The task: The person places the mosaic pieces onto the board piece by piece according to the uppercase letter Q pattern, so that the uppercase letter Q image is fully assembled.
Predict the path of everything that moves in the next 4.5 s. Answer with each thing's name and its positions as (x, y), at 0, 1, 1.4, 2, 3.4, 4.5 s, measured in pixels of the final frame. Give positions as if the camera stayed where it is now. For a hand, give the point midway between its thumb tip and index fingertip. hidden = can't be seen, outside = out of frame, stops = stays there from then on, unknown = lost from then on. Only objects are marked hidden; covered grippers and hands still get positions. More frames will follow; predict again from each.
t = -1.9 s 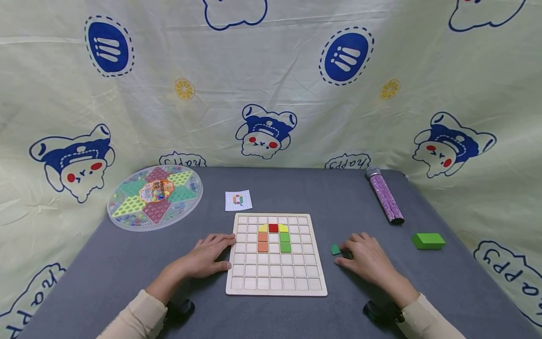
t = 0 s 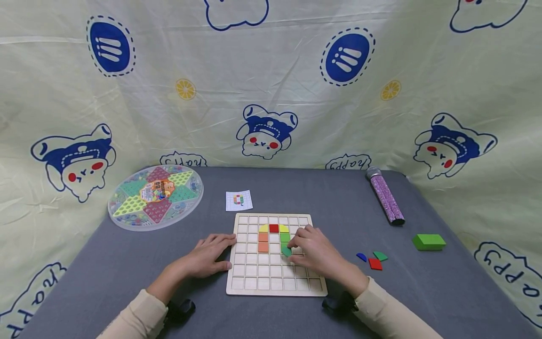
green quarter-circle mosaic piece: (286, 251) (265, 257) stops
right hand: (297, 253) (278, 258) (276, 258) (276, 258) (302, 249) (357, 253)

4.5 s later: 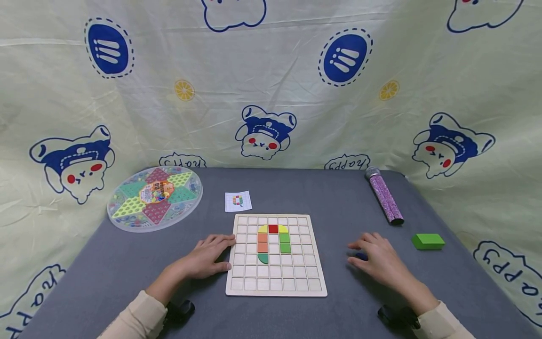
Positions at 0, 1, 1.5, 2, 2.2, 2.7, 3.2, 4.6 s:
red square mosaic piece: hidden (374, 263) (374, 264) (371, 262) (363, 260) (335, 255) (307, 254) (276, 258)
right hand: (356, 253) (377, 262) (380, 264) (376, 263) (369, 261) (342, 255) (315, 255) (285, 257)

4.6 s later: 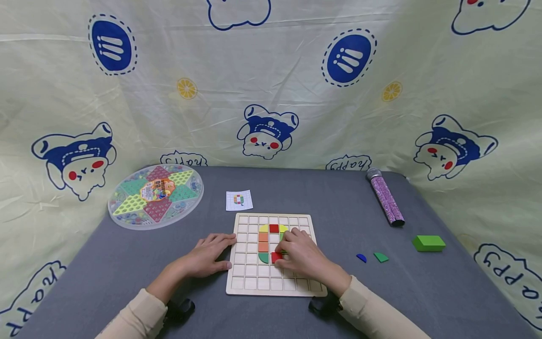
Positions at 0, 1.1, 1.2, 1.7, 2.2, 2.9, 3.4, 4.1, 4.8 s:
right hand: (286, 257) (289, 255) (292, 253) (322, 247) (354, 249) (386, 253) (395, 251) (394, 251) (378, 254)

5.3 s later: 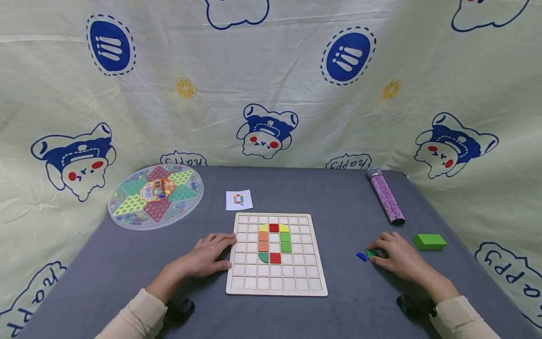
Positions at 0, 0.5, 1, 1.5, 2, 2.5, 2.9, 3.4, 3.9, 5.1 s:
green quarter-circle mosaic piece: (371, 254) (361, 253) (343, 253) (319, 260) (301, 259) (290, 258) stops
right hand: (376, 253) (368, 252) (348, 253) (325, 259) (307, 259) (298, 257) (295, 256) (294, 256) (295, 255) (353, 261)

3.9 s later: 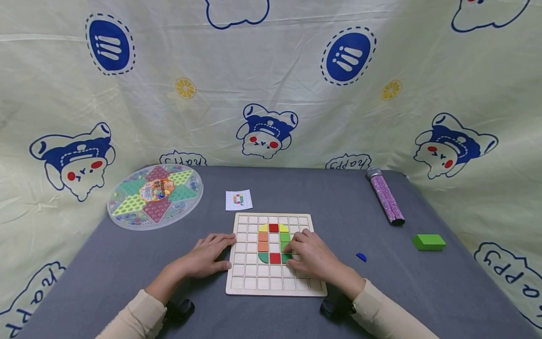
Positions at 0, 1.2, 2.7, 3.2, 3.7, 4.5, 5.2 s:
blue semicircle mosaic piece: (362, 257) hidden (361, 252) (361, 251) (352, 250) (313, 259) (290, 267)
right hand: (295, 256) (353, 262) (370, 253) (369, 252) (360, 250) (321, 259) (299, 266)

